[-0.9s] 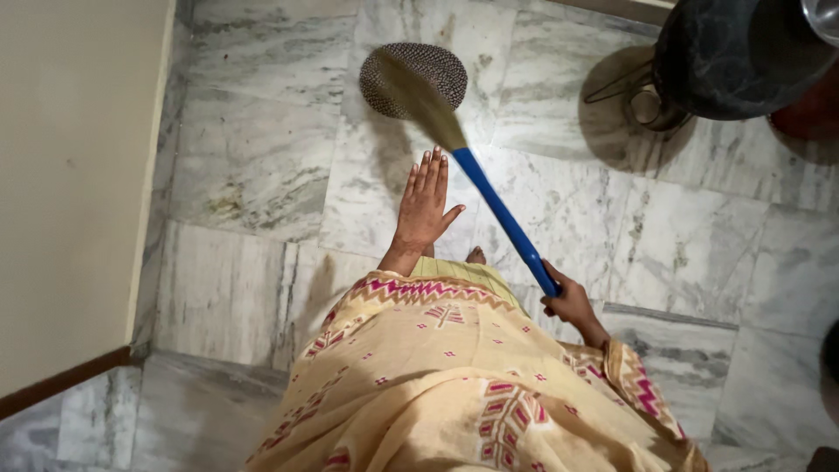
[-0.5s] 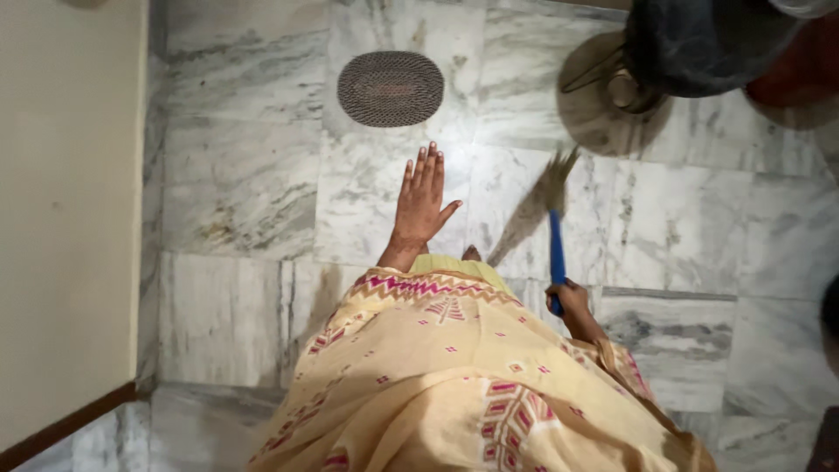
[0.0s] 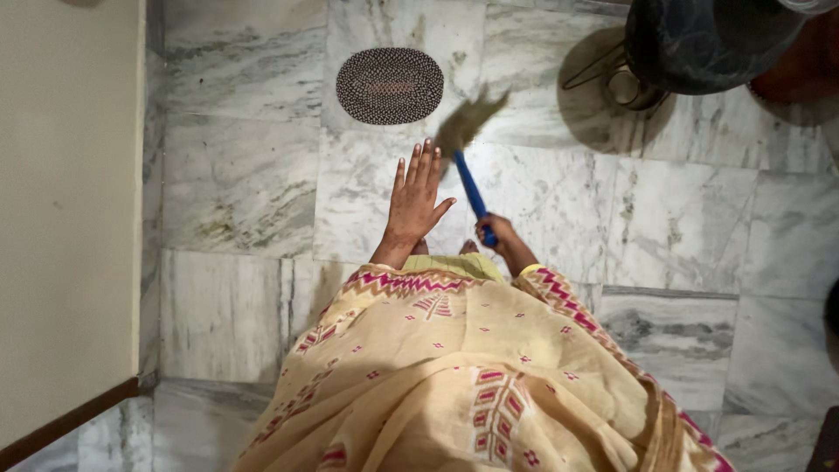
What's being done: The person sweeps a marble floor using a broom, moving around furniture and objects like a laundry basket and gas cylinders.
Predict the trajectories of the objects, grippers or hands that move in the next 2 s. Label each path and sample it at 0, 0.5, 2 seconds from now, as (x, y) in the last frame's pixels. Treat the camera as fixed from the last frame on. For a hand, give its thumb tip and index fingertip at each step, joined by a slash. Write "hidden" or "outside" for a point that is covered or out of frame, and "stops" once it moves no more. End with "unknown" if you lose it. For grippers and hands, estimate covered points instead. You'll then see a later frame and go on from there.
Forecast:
grass broom with blue handle: (463, 164) (547, 126) (490, 34)
left hand: (456, 200)/(437, 148) (461, 168)/(437, 117) (484, 65)/(447, 20)
right hand: (473, 219)/(474, 215) (527, 193)/(533, 186) (501, 99)/(500, 98)

